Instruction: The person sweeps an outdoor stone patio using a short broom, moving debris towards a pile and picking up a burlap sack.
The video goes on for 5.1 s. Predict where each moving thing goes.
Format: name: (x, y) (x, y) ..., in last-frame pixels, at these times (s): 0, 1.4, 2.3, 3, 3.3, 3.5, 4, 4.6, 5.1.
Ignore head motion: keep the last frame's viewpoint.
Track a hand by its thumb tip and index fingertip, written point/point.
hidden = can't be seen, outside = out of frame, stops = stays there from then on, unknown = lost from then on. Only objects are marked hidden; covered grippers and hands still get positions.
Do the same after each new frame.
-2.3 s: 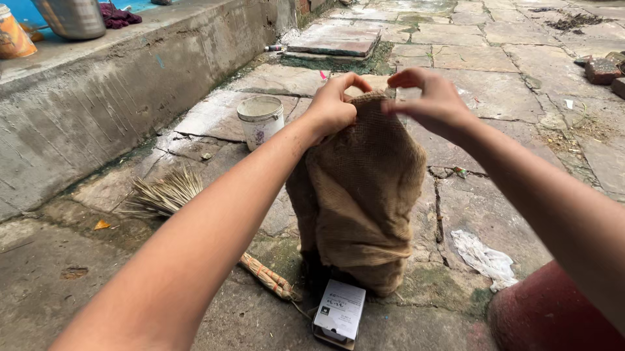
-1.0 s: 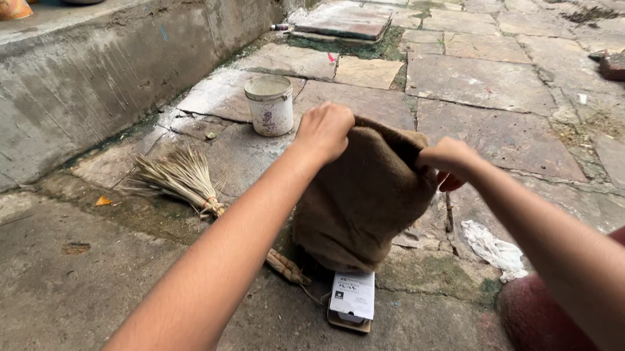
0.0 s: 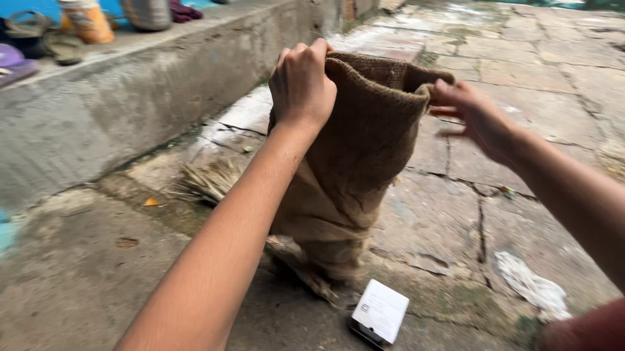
brown burlap sack: (344, 161) (317, 217) (173, 264) (54, 284) outside outside hidden hidden hidden
short straw hand broom: (229, 195) (229, 195) (259, 229) (213, 219) (85, 300) outside hidden hidden outside
left hand: (309, 67)/(323, 53) (286, 148)/(288, 133) (118, 225)/(125, 209) outside outside unknown
right hand: (434, 101)/(437, 89) (307, 150)/(297, 134) (293, 275)/(299, 264) (269, 251)/(283, 247) (175, 305)/(187, 296) outside unknown

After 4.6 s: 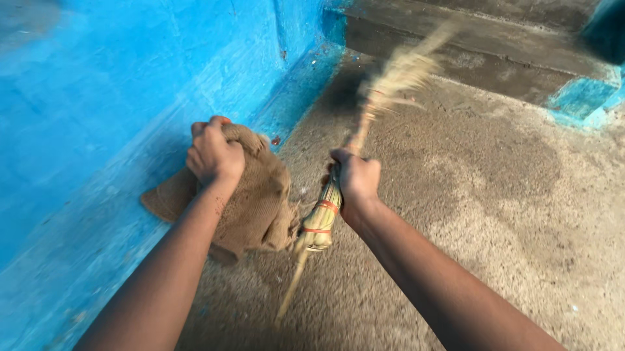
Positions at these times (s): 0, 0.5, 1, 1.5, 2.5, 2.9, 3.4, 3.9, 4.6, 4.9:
brown burlap sack: (244, 200) (249, 203) (248, 210) (249, 205) (303, 147) (338, 50) (325, 103) stops
short straw hand broom: (359, 137) (358, 124) (328, 96) (423, 118) (517, 174) (534, 150) (440, 151) outside (472, 215) (319, 273)
left hand: (223, 143)/(225, 121) (250, 140)/(248, 122) (256, 146)/(255, 129) (258, 136)/(263, 127) (284, 73)/(277, 55) outside (376, 122)/(358, 102) (505, 144)/(499, 104) (481, 173)/(500, 132) (412, 183)/(424, 146)
right hand: (335, 154)/(334, 158) (340, 135)/(336, 140) (316, 97)/(314, 102) (421, 125)/(420, 134) (518, 204)/(513, 208) (537, 178)/(525, 186) (470, 163)/(460, 173) outside (551, 287)/(557, 317) (399, 316)/(416, 332)

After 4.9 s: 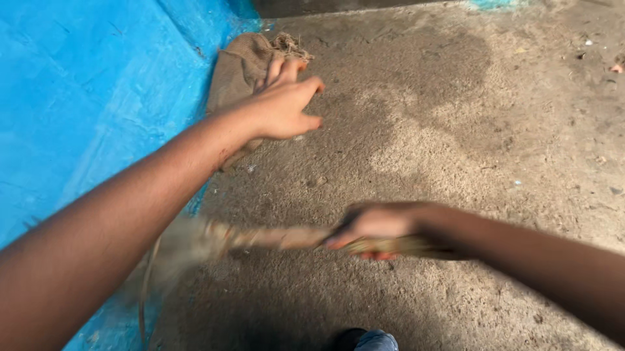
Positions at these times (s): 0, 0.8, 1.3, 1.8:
short straw hand broom: (278, 237) outside (621, 245) outside
left hand: (316, 128)/(319, 90) (488, 110)/(499, 76) outside outside
right hand: (325, 247)/(355, 256) outside outside outside

